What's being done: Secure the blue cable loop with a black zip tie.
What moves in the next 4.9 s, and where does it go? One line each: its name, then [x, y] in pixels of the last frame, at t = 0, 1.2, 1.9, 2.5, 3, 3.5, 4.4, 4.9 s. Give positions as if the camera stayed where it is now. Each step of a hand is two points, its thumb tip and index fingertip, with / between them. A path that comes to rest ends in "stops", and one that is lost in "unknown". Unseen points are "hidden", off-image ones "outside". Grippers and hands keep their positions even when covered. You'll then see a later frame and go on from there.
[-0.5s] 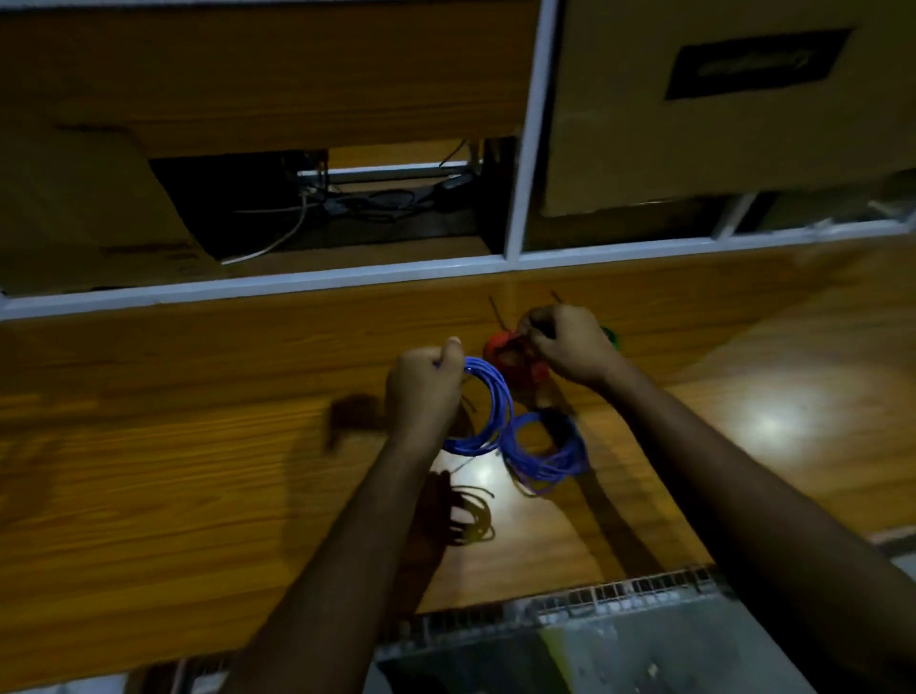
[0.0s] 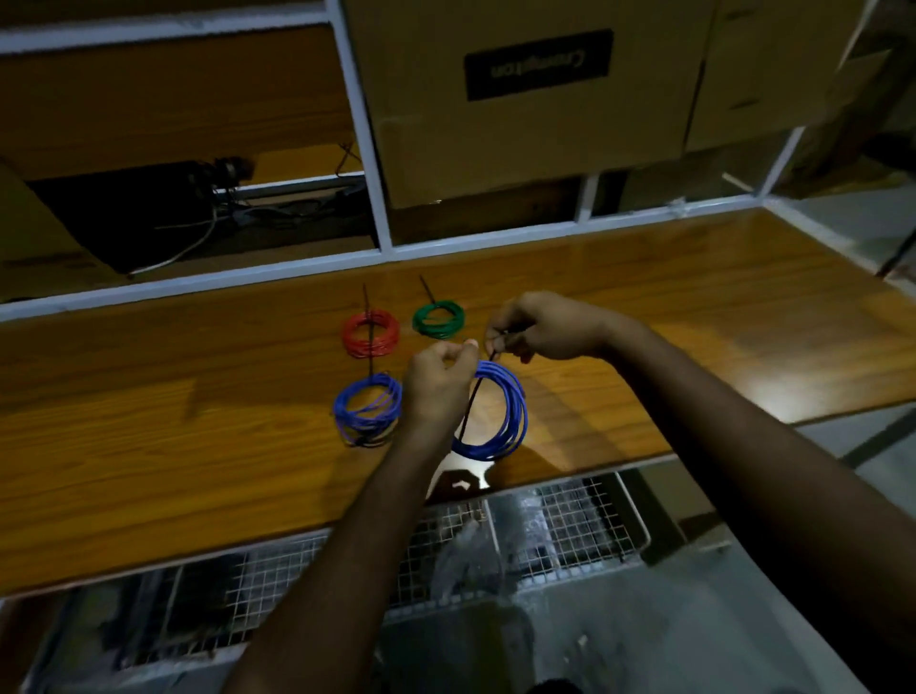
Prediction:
blue cable coil: [487, 411] [546, 421] [564, 438] [577, 447] [578, 453] [581, 458] [589, 457] [577, 443]
black zip tie: [475, 392] [546, 383] [590, 370] [586, 379] [590, 382] [593, 384] [596, 392] [576, 373]
left hand: [472, 338]/[477, 364] [538, 357]/[546, 360] [558, 362]/[563, 376] [570, 370]/[575, 388] [575, 373]/[578, 386] [582, 376]/[585, 386] [591, 380]/[602, 387] [567, 369]/[572, 368]
right hand: [500, 343]/[492, 354] [568, 452]/[556, 433] [599, 377]/[599, 361] [601, 383]/[603, 388] [604, 386]/[606, 394] [605, 385]/[606, 397] [609, 323]/[604, 334] [575, 339]/[575, 363]

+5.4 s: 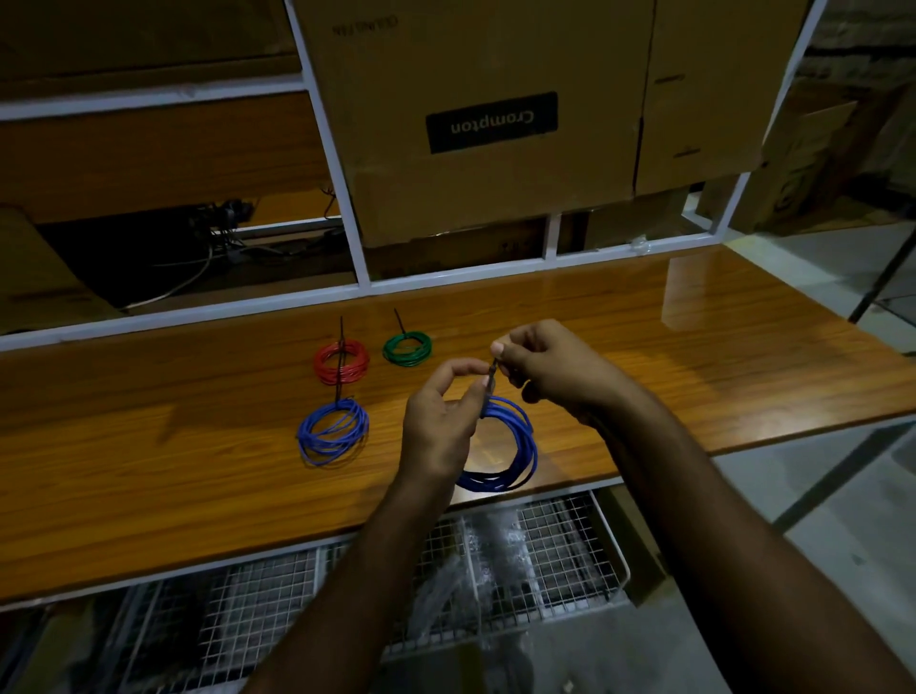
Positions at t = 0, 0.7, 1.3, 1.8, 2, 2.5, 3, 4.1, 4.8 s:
blue cable coil: [495, 444] [500, 430] [494, 422] [445, 410] [423, 407] [401, 401] [396, 413] [420, 410] [418, 410]
black zip tie: [491, 379] [490, 368] [482, 363] [457, 349] [435, 346] [424, 345] [391, 345] [411, 367] [411, 371]
left hand: [485, 376]/[489, 369] [484, 364]/[487, 358] [463, 363]/[478, 367] [421, 349]/[422, 365] [403, 352]/[398, 361] [381, 343]/[380, 350] [357, 365]/[374, 385] [411, 412]/[391, 397] [389, 460]/[372, 422]
right hand: [491, 343]/[492, 371] [486, 334]/[485, 358] [491, 328]/[480, 341] [468, 306]/[457, 319] [452, 305]/[443, 317] [427, 302]/[417, 308] [410, 353]/[420, 352] [444, 390]/[453, 391] [428, 446]/[440, 401]

